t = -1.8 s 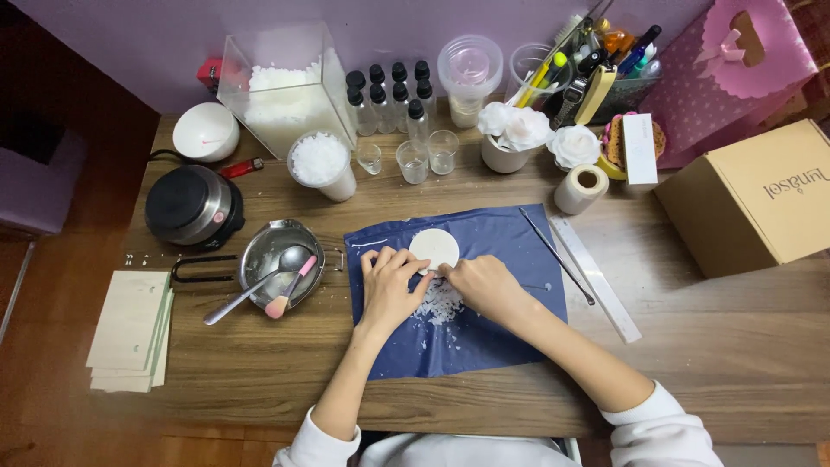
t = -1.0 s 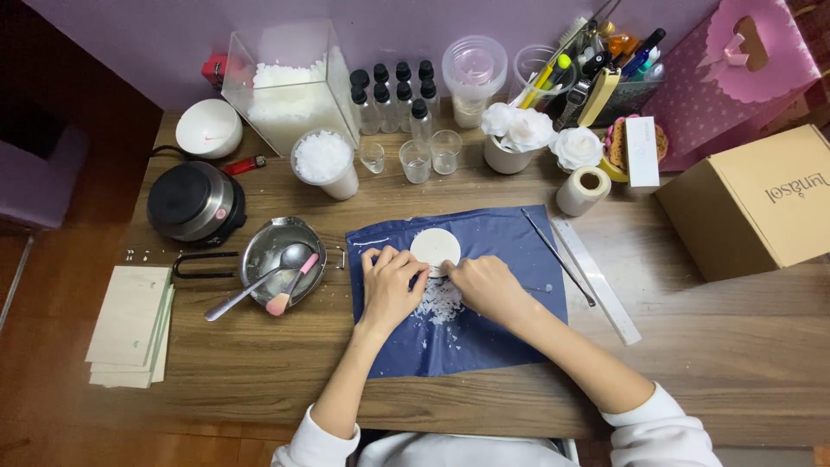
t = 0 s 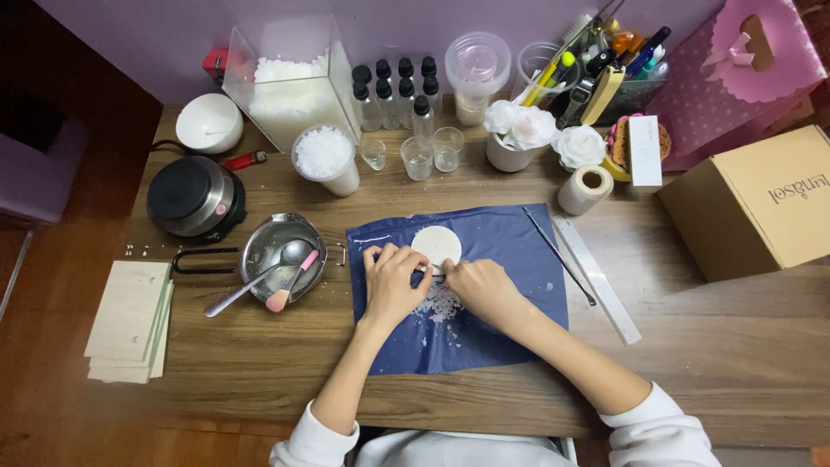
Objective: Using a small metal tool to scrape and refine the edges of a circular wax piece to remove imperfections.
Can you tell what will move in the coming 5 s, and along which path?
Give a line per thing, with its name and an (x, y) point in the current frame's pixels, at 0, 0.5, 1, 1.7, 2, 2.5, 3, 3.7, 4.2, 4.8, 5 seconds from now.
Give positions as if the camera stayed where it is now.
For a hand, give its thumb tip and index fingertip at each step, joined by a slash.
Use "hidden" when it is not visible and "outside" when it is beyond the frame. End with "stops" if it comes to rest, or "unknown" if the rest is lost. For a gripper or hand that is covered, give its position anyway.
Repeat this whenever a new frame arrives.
thin metal scraping tool: (440, 271) (438, 268) (440, 267) (441, 269) (440, 268) (440, 273) (439, 273) (438, 272) (449, 273) (449, 252) (444, 257)
right hand: (467, 275)/(457, 268) (473, 280)/(452, 263) (474, 276)/(453, 260) (474, 278)/(455, 260) (472, 284)/(453, 264) (465, 285)/(456, 272) (464, 284)/(453, 269) (464, 279)/(453, 266) (479, 274)/(470, 277) (479, 262)/(463, 253) (474, 265)/(458, 257)

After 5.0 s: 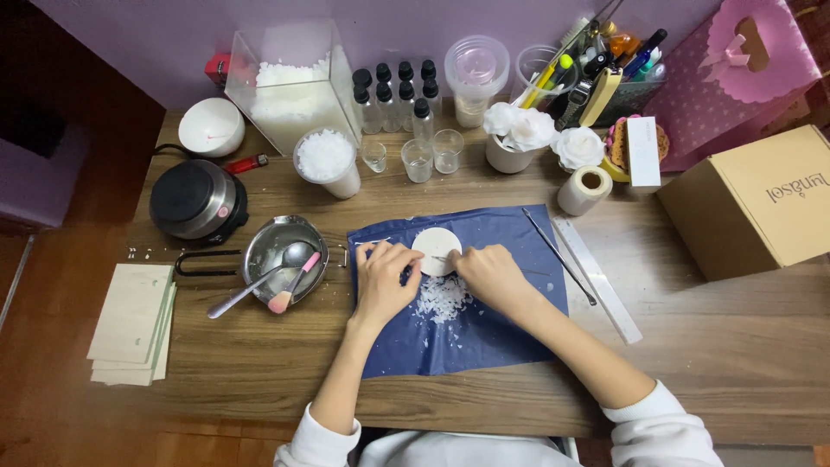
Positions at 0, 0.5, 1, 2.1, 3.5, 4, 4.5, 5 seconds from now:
left hand: (416, 265)/(423, 260) (420, 270)/(422, 266) (424, 270)/(426, 268) (423, 270)/(425, 271) (429, 272)/(429, 271) stops
right hand: (475, 266)/(459, 258) (481, 272)/(467, 267) (475, 276)/(451, 263) (471, 290)/(455, 269) (465, 282)/(453, 270) (475, 273)/(453, 266) (475, 279)/(451, 264) (475, 281)/(458, 265)

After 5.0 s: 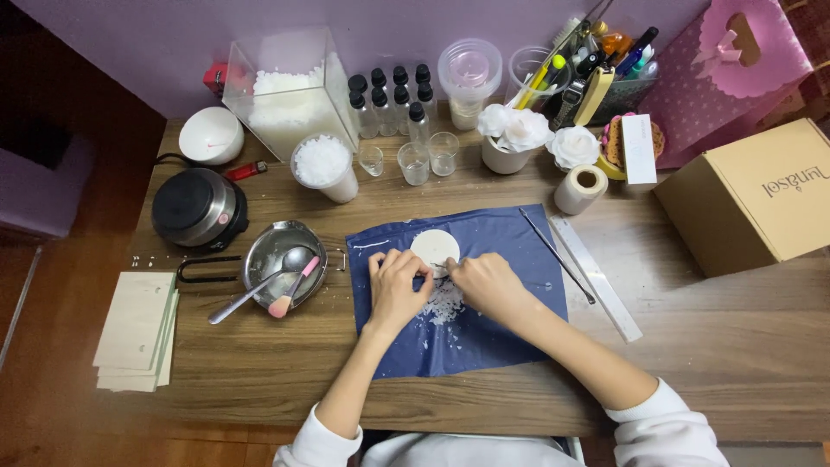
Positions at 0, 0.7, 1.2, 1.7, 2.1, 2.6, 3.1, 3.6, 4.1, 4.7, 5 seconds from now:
small round white wax piece: (433, 271) (433, 274) (434, 275) (433, 274) (432, 278) (428, 274) (430, 276) (384, 284) (418, 256) (433, 264) (431, 263)
left hand: (430, 274)/(426, 278) (429, 275)/(426, 283) (428, 275)/(426, 283) (428, 275)/(424, 283) (427, 276)/(424, 283) (422, 276)/(424, 275) (428, 285)/(432, 277) (394, 293)/(385, 279) (411, 258)/(413, 245) (427, 263)/(445, 264) (426, 266)/(441, 254)
right hand: (474, 282)/(457, 267) (466, 285)/(456, 276) (468, 290)/(462, 283) (461, 285)/(459, 285) (454, 294)/(449, 278) (475, 291)/(452, 269) (473, 270)/(465, 260) (472, 268)/(468, 261) (469, 275)/(461, 268) stops

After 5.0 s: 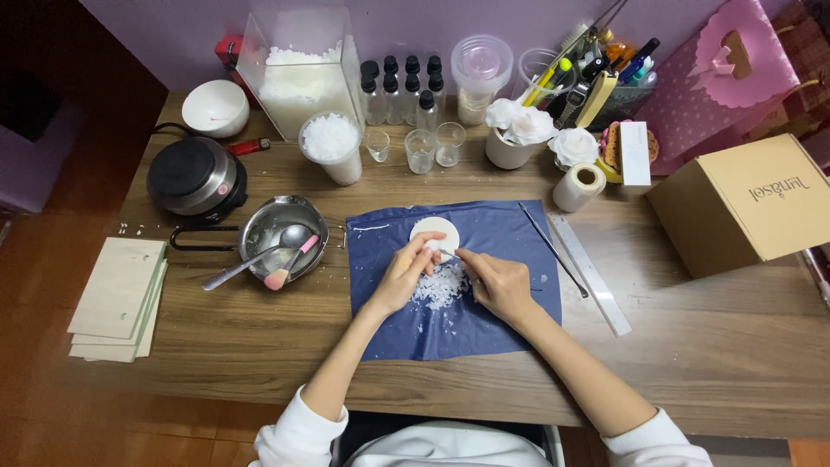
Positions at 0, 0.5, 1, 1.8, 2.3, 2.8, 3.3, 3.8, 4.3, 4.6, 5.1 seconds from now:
small round white wax piece: (432, 246) (434, 257) (433, 255) (435, 258) (436, 261) (436, 263) (432, 262) (430, 261) (427, 260) stops
left hand: (427, 249)/(442, 239) (448, 265)/(441, 263) (451, 265)/(440, 262) (451, 267)/(442, 265) (455, 268)/(445, 267) (452, 269)/(444, 268) (449, 264)/(441, 265) (449, 263)/(444, 263) (444, 261)/(438, 266) (444, 259)/(433, 266) (443, 258)/(429, 275)
right hand: (470, 260)/(457, 253) (466, 265)/(456, 259) (461, 269)/(457, 267) (459, 267)/(455, 268) (459, 268)/(455, 267) (457, 271)/(452, 280) (465, 259)/(471, 291) (461, 271)/(457, 285) (459, 269)/(454, 278) (457, 268)/(453, 271) (468, 267)/(461, 267)

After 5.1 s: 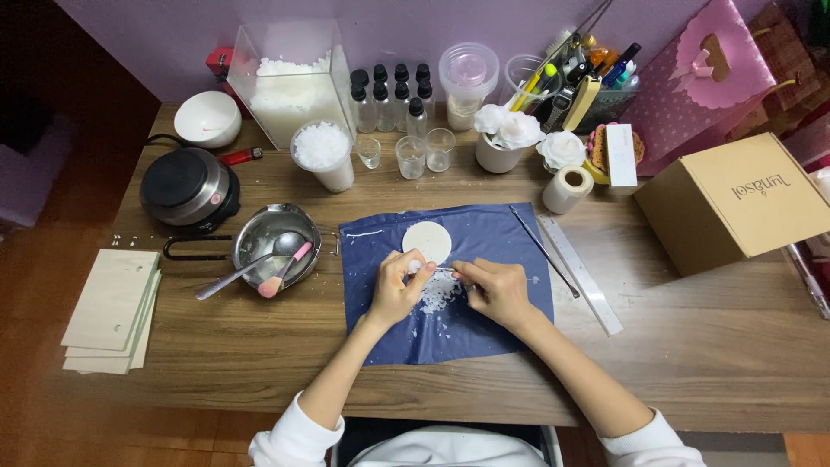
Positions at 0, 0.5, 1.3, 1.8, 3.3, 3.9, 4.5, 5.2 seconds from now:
small round white wax piece: (414, 266) (414, 270) (419, 251) (419, 251) (423, 258) (425, 257) (429, 257) (418, 246)
left hand: (435, 262)/(421, 279) (436, 268)/(418, 290) (413, 252)/(434, 245) (418, 253)/(432, 247) (419, 253)/(437, 259) (420, 251)/(438, 261) (427, 251)/(443, 252) (427, 254)/(427, 232)
right hand: (460, 270)/(453, 270) (467, 270)/(457, 273) (472, 262)/(466, 259) (472, 262)/(467, 257) (464, 270)/(460, 273) (464, 270)/(462, 272) (465, 270)/(461, 273) (465, 260)/(460, 262)

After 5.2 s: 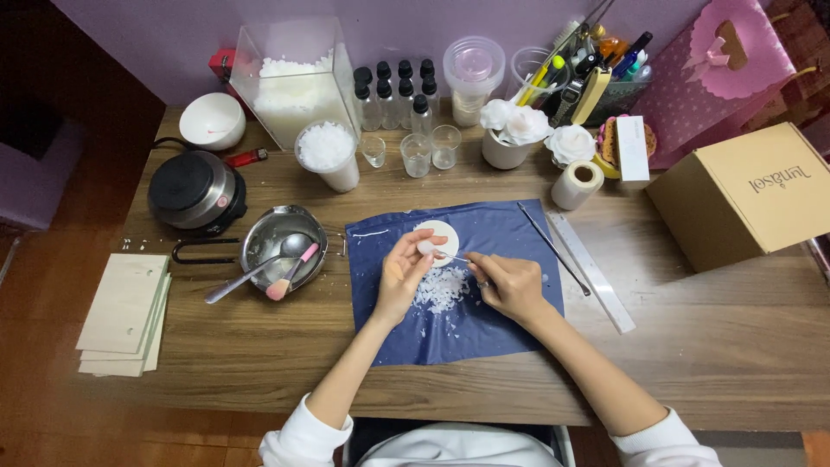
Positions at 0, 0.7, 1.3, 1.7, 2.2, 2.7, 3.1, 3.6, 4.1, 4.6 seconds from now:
small round white wax piece: (425, 246) (429, 259) (433, 255) (430, 262) (435, 261) (432, 262) (428, 250) (428, 254) (436, 261) (435, 257)
left hand: (434, 254)/(434, 232) (446, 265)/(433, 249) (442, 264)/(441, 239) (443, 259)/(444, 252) (439, 256)/(444, 259) (432, 251)/(440, 269) (428, 256)/(431, 230) (442, 258)/(440, 239) (441, 270)/(431, 263) (434, 261)/(431, 262)
right hand: (473, 260)/(468, 262) (468, 266)/(464, 269) (471, 264)/(468, 269) (472, 264)/(470, 268) (469, 263)/(470, 266) (469, 266)/(469, 265) (472, 262)/(470, 262) (472, 263)/(466, 258) (468, 267)/(460, 260) (471, 274)/(450, 261)

